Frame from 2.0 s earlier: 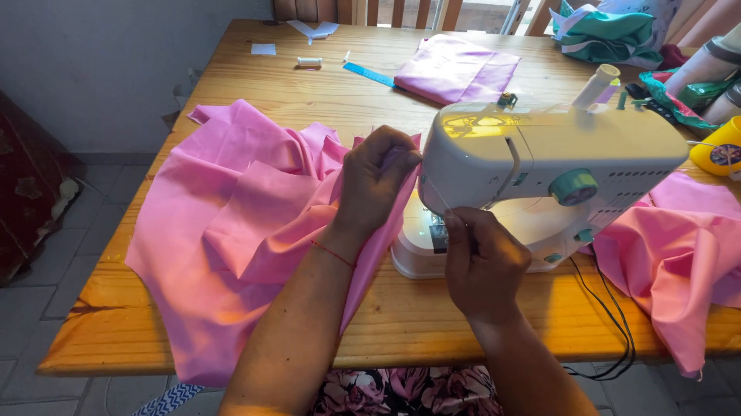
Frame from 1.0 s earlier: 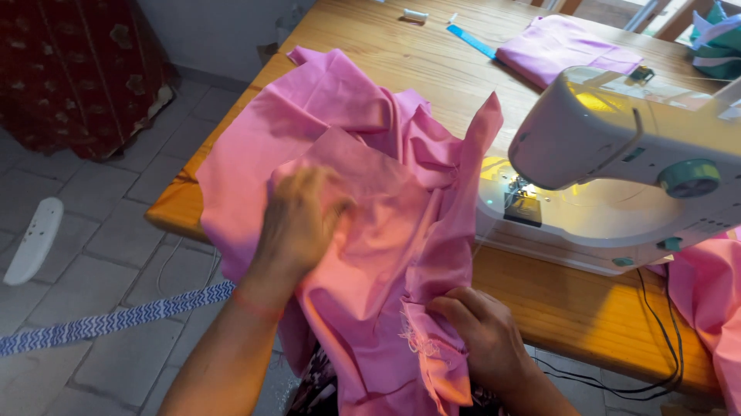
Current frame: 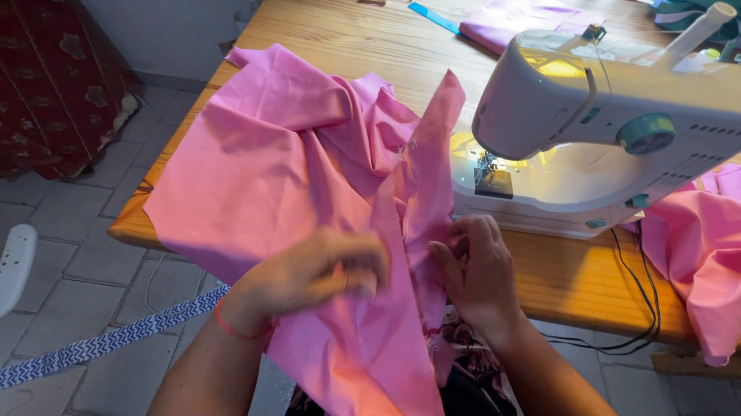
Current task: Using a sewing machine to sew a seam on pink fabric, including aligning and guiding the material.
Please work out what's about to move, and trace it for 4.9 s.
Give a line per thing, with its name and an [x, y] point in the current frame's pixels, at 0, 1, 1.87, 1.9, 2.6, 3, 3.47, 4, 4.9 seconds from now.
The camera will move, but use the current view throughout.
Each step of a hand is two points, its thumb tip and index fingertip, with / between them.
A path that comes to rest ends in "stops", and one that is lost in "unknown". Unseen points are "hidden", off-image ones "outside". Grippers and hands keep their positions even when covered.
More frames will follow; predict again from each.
large pink fabric garment: [342, 220] [393, 252] [414, 226] [412, 225] [419, 234] [419, 246] [400, 203] [393, 198] [354, 181]
left hand: [371, 277]/[374, 282] [419, 171]/[440, 155] [289, 66]/[316, 55] [285, 62]/[311, 49] [357, 106]/[350, 29] [437, 146]/[458, 148] [340, 73]/[346, 73] [467, 227]/[471, 92] [343, 105]/[320, 29]
right hand: [434, 243]/[451, 235] [507, 229]/[490, 216] [657, 237]/[652, 202] [663, 239]/[658, 203] [601, 210]/[589, 208] [500, 250]/[497, 246] [608, 231]/[606, 214] [569, 198]/[574, 179] [425, 211]/[453, 158]

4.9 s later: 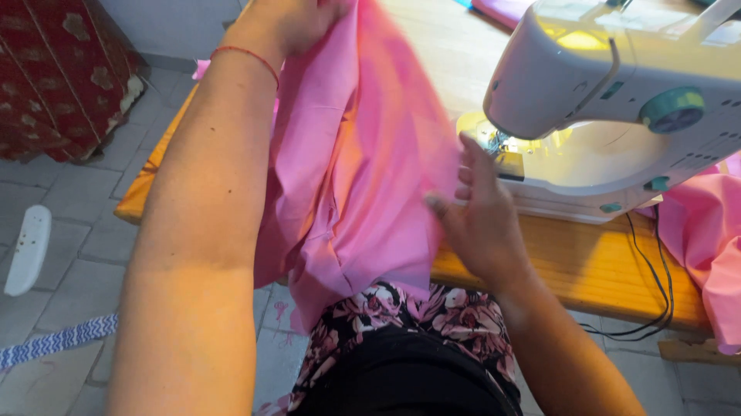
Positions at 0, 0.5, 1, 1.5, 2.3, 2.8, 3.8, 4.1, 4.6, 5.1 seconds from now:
large pink fabric garment: [359, 162] [338, 185] [329, 183] [350, 180] [380, 163] [392, 211] [436, 205] [486, 215] [381, 148] [347, 147]
left hand: [347, 81]/outside [309, 112]/[293, 118] [360, 284]/[337, 291] [364, 224]/[368, 244] [371, 163]/[376, 188] [418, 235]/[438, 134] [366, 78]/[375, 82] [435, 215]/[471, 97] [294, 1]/outside [215, 42]/[235, 34]
right hand: [431, 195]/[463, 138] [395, 261]/[403, 267] [450, 223]/[442, 221] [385, 333]/[399, 333] [417, 267]/[410, 262] [491, 205]/[484, 212] [593, 337]/[576, 287] [591, 258]/[566, 236] [543, 212]/[532, 200] [345, 294]/[339, 249]

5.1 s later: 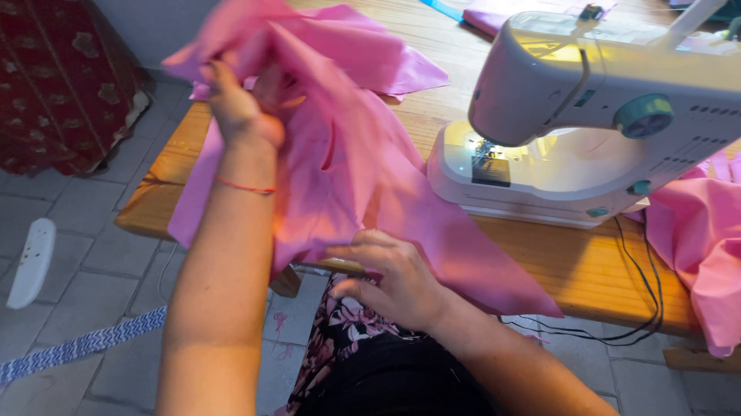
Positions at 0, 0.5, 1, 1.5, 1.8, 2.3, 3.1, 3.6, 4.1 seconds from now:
large pink fabric garment: [342, 156] [349, 177] [348, 141] [340, 159] [356, 198] [347, 186] [350, 195] stops
left hand: [216, 58]/[235, 51] [291, 64]/[289, 58] [439, 156]/[453, 131] [408, 244]/[424, 236] [336, 123]/[331, 126] [293, 165]/[275, 147] [298, 156]/[310, 156] [306, 141]/[293, 156] [298, 157]/[295, 153]
right hand: [334, 292]/[330, 250] [410, 259]/[423, 248] [434, 256]/[439, 257] [432, 253]/[436, 248] [452, 247]/[438, 238] [478, 239]/[479, 220] [477, 239]/[481, 227] [482, 238]/[477, 231] [481, 237]/[477, 232]

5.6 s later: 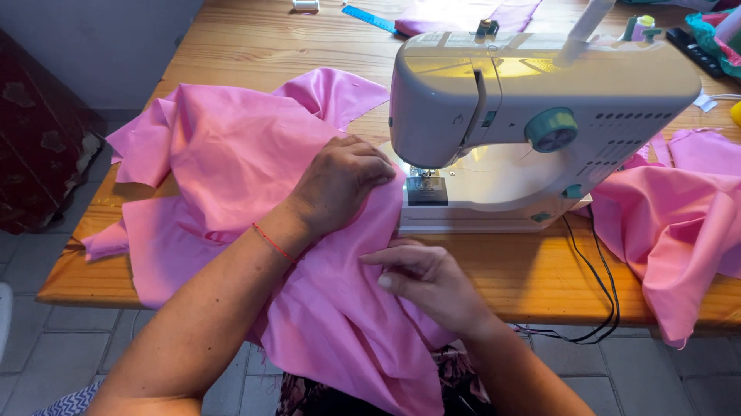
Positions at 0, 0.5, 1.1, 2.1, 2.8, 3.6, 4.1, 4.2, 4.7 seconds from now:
large pink fabric garment: [272, 191] [294, 184] [293, 168] [399, 194] [216, 105] stops
smaller pink fabric piece: [671, 231] [671, 231] [671, 231] [696, 209] [707, 263] [335, 229] [341, 218] [339, 230] [338, 247]
left hand: [390, 178]/[391, 181] [409, 235]/[432, 192] [413, 247]/[438, 183] [411, 289]/[422, 236] [582, 317]/[568, 229] [238, 206]/[213, 196] [267, 163]/[263, 157] [257, 150]/[259, 159] [290, 174]/[268, 157]
right hand: [376, 280]/[366, 265] [441, 266]/[431, 256] [476, 161]/[468, 171] [660, 240]/[724, 245] [707, 337]/[700, 240] [438, 252]/[457, 225] [428, 244]/[442, 232] [448, 252]/[455, 238] [432, 256]/[418, 240]

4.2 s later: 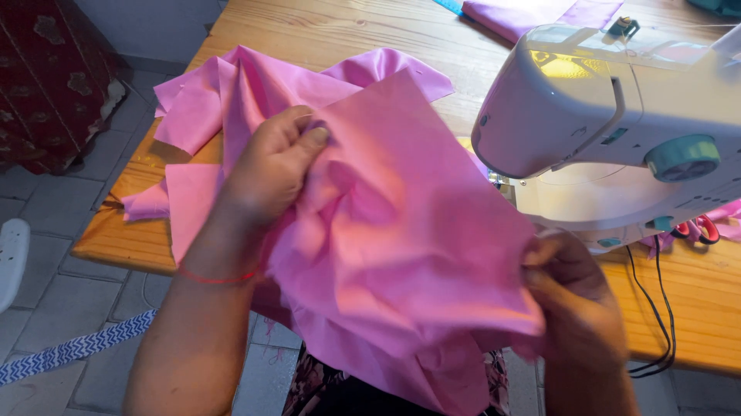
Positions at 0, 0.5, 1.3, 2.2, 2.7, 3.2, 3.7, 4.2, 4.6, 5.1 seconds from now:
smaller pink fabric piece: [405, 231] [392, 246] [312, 227] [315, 224] [299, 243] [301, 246] [301, 239] [353, 235] [378, 227] [364, 216]
left hand: [323, 130]/[324, 141] [349, 159]/[327, 138] [248, 124]/[237, 144] [261, 132]/[257, 130] [236, 160]/[245, 148] [260, 152]/[254, 136] [253, 135]/[260, 123] [358, 112]/[356, 107] [411, 124]/[414, 109] [390, 112]/[393, 110]
right hand: [524, 274]/[533, 260] [494, 270]/[477, 249] [403, 213]/[396, 197] [398, 217]/[403, 184] [388, 243]/[381, 245] [402, 230]/[389, 216] [405, 227]/[395, 229] [434, 278]/[421, 263] [444, 252]/[448, 231] [418, 223]/[419, 197]

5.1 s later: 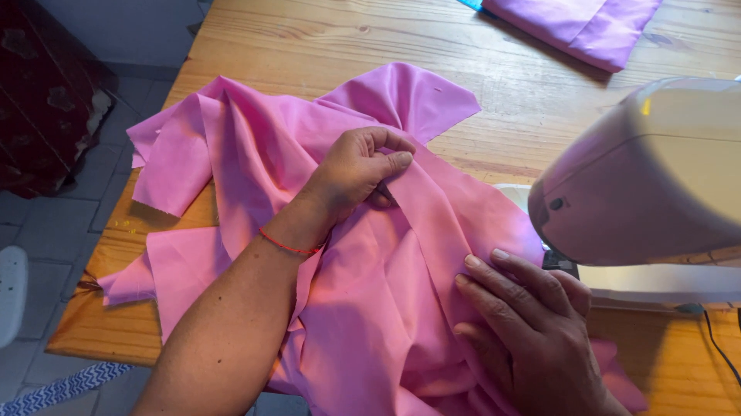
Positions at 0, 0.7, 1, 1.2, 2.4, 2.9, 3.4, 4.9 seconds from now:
smaller pink fabric piece: [388, 295] [378, 294] [379, 298] [382, 296] [396, 294] [388, 281] outside [420, 370]
left hand: [410, 158]/[413, 153] [377, 183]/[421, 164] [413, 163]/[394, 176] [416, 158]/[397, 178] [207, 66]/[207, 96] unknown
right hand: [461, 321]/[459, 284] [461, 315]/[457, 284] [463, 319]/[462, 276] [459, 333]/[472, 268] [614, 335]/[620, 342] outside outside [582, 353]/[586, 340]

